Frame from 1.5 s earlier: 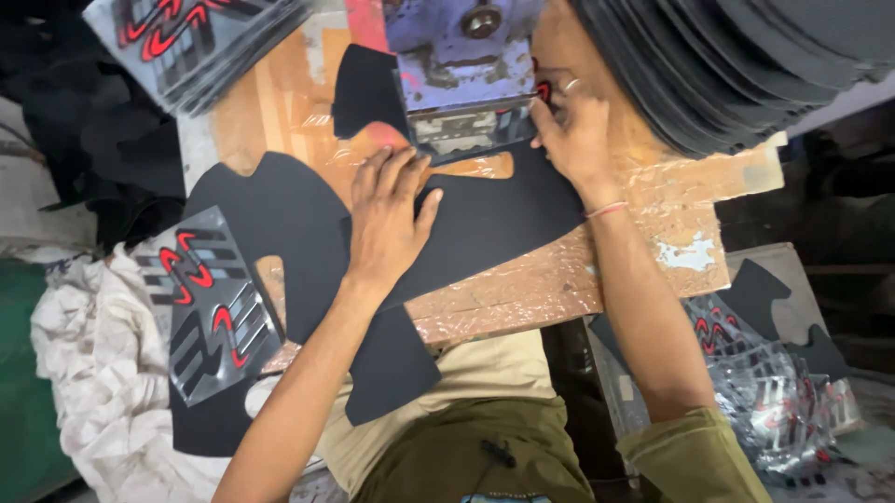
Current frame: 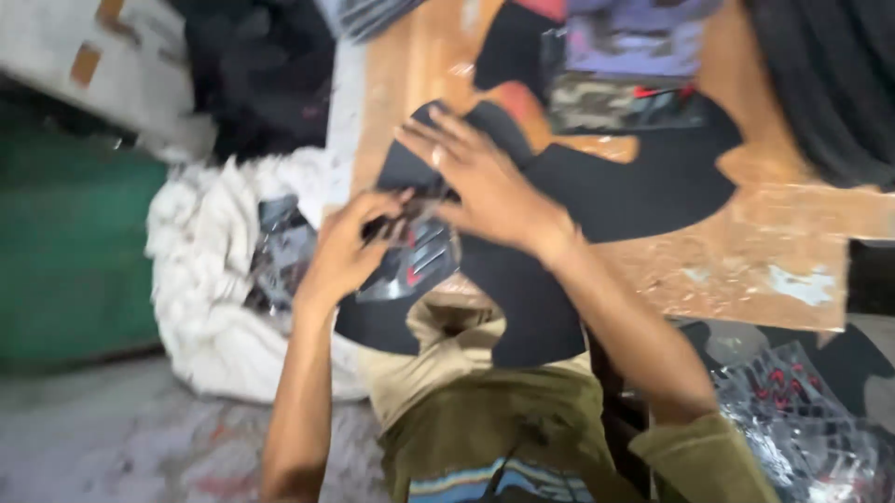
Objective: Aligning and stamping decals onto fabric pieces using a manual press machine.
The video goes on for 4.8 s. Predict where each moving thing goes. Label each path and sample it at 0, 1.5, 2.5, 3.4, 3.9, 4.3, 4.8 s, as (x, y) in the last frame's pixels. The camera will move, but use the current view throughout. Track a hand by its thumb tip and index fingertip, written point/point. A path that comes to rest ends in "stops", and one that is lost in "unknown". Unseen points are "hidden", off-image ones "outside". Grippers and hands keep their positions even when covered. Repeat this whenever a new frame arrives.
black fabric shoe upper: (622, 182) (622, 182) (582, 156) (411, 207) stops
black fabric shoe upper: hidden hidden hidden hidden (564, 219) (565, 185) (555, 166)
clear sheet with red and grey decals: (622, 101) (622, 101) (622, 101) (308, 201) (320, 227) stops
clear sheet with red and grey decals: hidden outside (706, 242) (764, 254) stops
left hand: (379, 228)/(383, 204) (388, 13)/(385, 0) (516, 87)/(514, 51) (280, 242)/(262, 254) (293, 221)/(245, 185) (497, 201)/(477, 132) (502, 135)/(475, 82)
right hand: (426, 207)/(408, 137) (886, 343)/outside (753, 232)/(774, 220) outside (616, 334)/(604, 320) (532, 258)/(562, 201) (551, 189)/(566, 146)

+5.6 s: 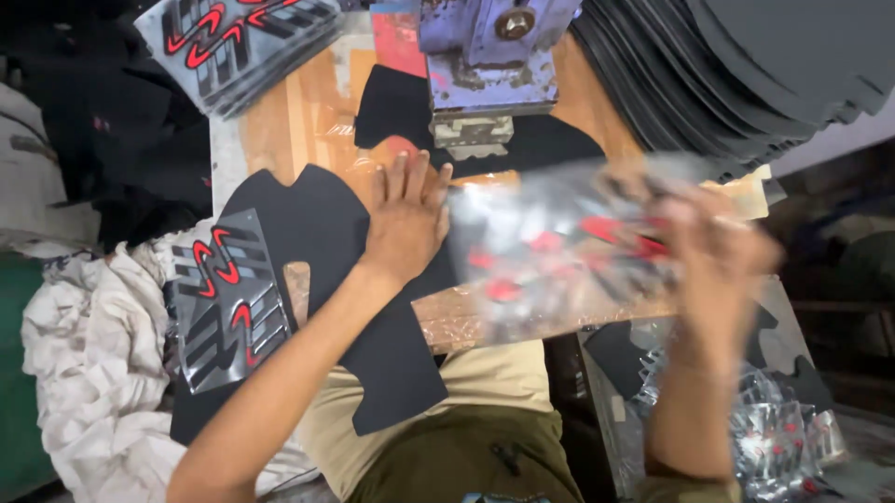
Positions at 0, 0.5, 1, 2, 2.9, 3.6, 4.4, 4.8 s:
black fabric shoe upper: (319, 272) (319, 272) (319, 272) (319, 272) (327, 283) (358, 282) (183, 264) (115, 271)
clear sheet with red and grey decals: (227, 300) (227, 300) (227, 300) (227, 300) (240, 296) (433, 476) hidden hidden
clear sheet with red and grey decals: (573, 249) (451, 126) (445, 129) (443, 134) (433, 136) stops
left hand: (450, 222)/(446, 166) (440, 213)/(432, 176) (441, 208)/(426, 163) (440, 211)/(424, 162) (224, 262)/(191, 259) (345, 269)/(330, 224) (227, 259)/(207, 227) (81, 247)/(61, 231)
right hand: (664, 227)/(665, 214) (510, 104)/(507, 91) (510, 112)/(530, 94) (503, 115)/(520, 94) (537, 238)/(541, 224) (510, 441)/(495, 437) (480, 286)/(482, 266) (467, 298)/(464, 270)

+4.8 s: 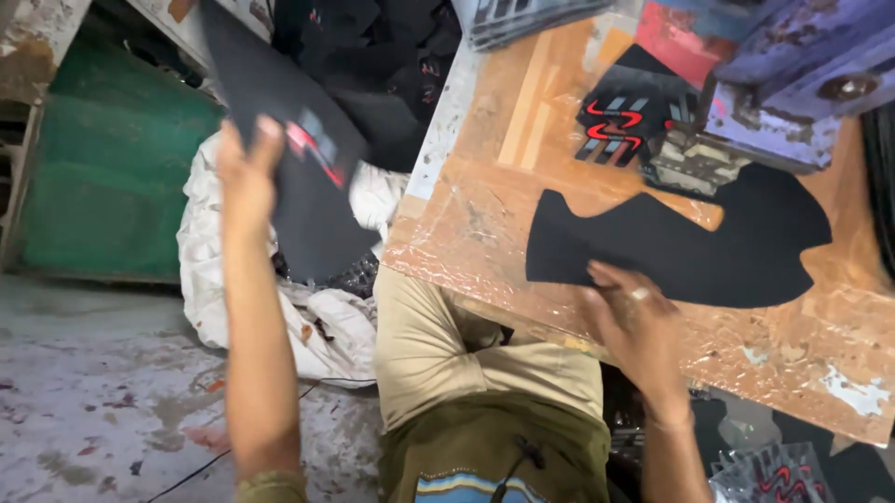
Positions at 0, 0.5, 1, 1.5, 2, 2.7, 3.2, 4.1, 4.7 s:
black fabric shoe upper: (685, 245) (685, 245) (685, 245) (685, 245) (685, 245) (569, 184) (483, 206) (467, 217) (467, 217)
black fabric shoe upper: hidden hidden hidden hidden hidden hidden outside (648, 186) (665, 198)
clear sheet with red and grey decals: (650, 133) (650, 133) (650, 133) (650, 133) (650, 133) (465, 157) (380, 228) (391, 237) (391, 237)
clear sheet with red and grey decals: outside outside outside outside (684, 275) (819, 319) stops
left hand: (268, 116)/(254, 96) outside outside outside (579, 200)/(603, 170) (447, 131)/(430, 121) (361, 195)/(343, 197) (581, 156)/(579, 91) (590, 147)/(582, 99)
right hand: (591, 290)/(600, 263) (662, 302)/(670, 292) (657, 290)/(663, 282) (642, 290)/(647, 281) (744, 309)/(741, 300) outside (765, 358)/(748, 332) (633, 219)/(670, 166) (644, 220)/(667, 186)

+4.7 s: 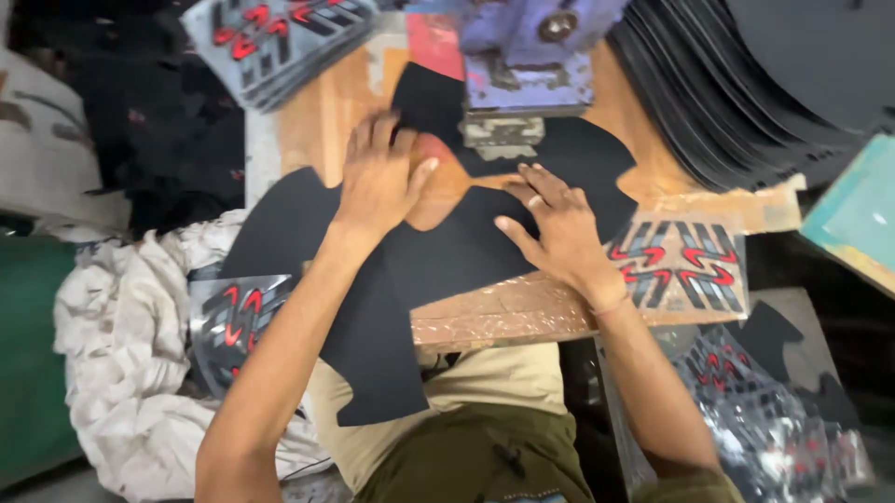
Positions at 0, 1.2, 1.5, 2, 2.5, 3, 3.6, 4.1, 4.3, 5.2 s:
black fabric shoe upper: (336, 293) (336, 293) (336, 293) (336, 293) (336, 293) (336, 293) (372, 290) (346, 262) (366, 298) hidden
clear sheet with red and grey decals: (240, 328) (240, 328) (240, 328) (240, 328) (240, 328) (240, 328) (308, 299) (383, 429) (519, 307) (679, 281)
clear sheet with red and grey decals: (678, 265) (466, 132) (461, 132) (461, 129) (468, 130) (434, 143) stops
left hand: (437, 170)/(415, 129) (460, 214)/(454, 175) (456, 209)/(444, 165) (458, 206)/(445, 160) (460, 209)/(449, 162) (309, 250)/(280, 208) (325, 253)/(293, 231) (416, 375)/(410, 348) (372, 287)/(326, 217) (437, 271)/(428, 245)
right hand: (502, 224)/(510, 188) (531, 114)/(525, 107) (525, 113)/(525, 106) (525, 113)/(544, 89) (524, 113)/(535, 96) (551, 177)/(553, 165) (375, 243)/(372, 202) (430, 332)/(412, 290) (556, 286)/(551, 275) (672, 275)/(686, 272)

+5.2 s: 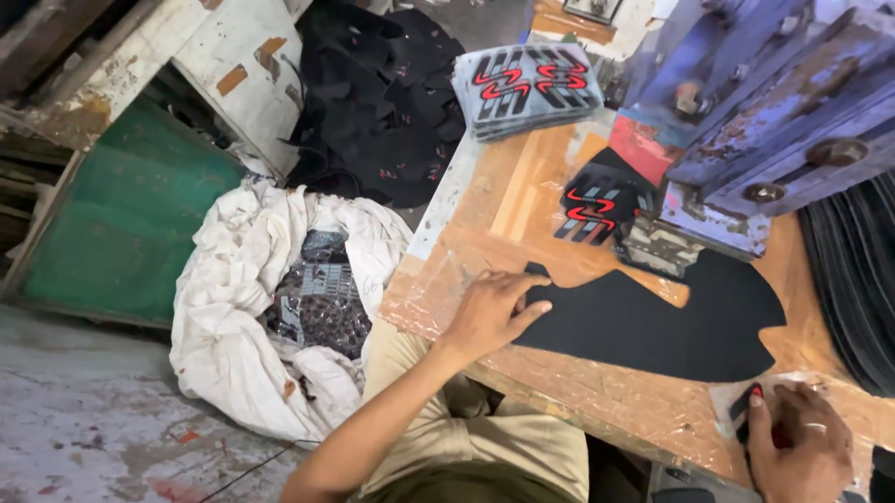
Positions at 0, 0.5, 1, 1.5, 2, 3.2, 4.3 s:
black fabric shoe upper: (657, 314) (657, 314) (619, 276) (462, 240) (468, 248) stops
black fabric shoe upper: hidden hidden outside (752, 276) (577, 329) (633, 288) (662, 289)
clear sheet with red and grey decals: (769, 412) (777, 419) (770, 418) (770, 418) (770, 418) (770, 418) (646, 219)
clear sheet with red and grey decals: (622, 221) (622, 221) (587, 209) (374, 286) (387, 298) stops
left hand: (547, 305)/(546, 280) (577, 209)/(576, 164) (588, 156)/(589, 144) (352, 254)/(323, 260) (467, 271)/(453, 205) (588, 269)/(588, 202) (582, 267)/(586, 232)
right hand: (763, 404)/(779, 406) (744, 373)/(761, 367) outside (892, 331)/(891, 302) (591, 455)/(596, 403) (727, 422)/(771, 433) (689, 221)/(703, 203)

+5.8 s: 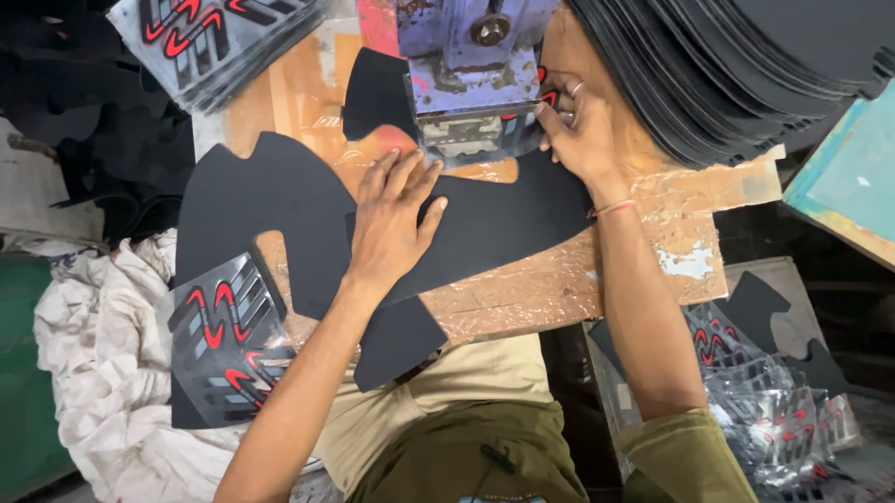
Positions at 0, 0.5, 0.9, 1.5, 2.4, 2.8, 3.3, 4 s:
black fabric shoe upper: (294, 245) (294, 245) (349, 290) (364, 291) hidden hidden hidden hidden
black fabric shoe upper: (489, 210) (489, 210) (489, 210) (489, 210) (489, 210) (489, 210) (489, 210) (400, 217)
clear sheet with red and grey decals: (489, 123) (502, 134) (502, 134) (502, 134) (502, 134) (502, 134) (502, 134) (302, 182)
clear sheet with red and grey decals: (235, 340) (235, 340) (268, 352) outside (699, 256) (713, 270) (680, 246) (670, 242)
left hand: (442, 204)/(436, 164) (339, 239)/(289, 202) (268, 308)/(228, 278) (350, 458)/(362, 438) (266, 262)/(265, 228) (407, 265)/(395, 243) (426, 85)/(413, 35) (286, 225)/(253, 218)
right hand: (536, 109)/(540, 82) (568, 165)/(579, 142) (527, 251)/(528, 233) (373, 270)/(360, 220) (643, 259)/(654, 257) (657, 263)/(666, 254) (628, 243)/(639, 230) (758, 37)/(765, 12)

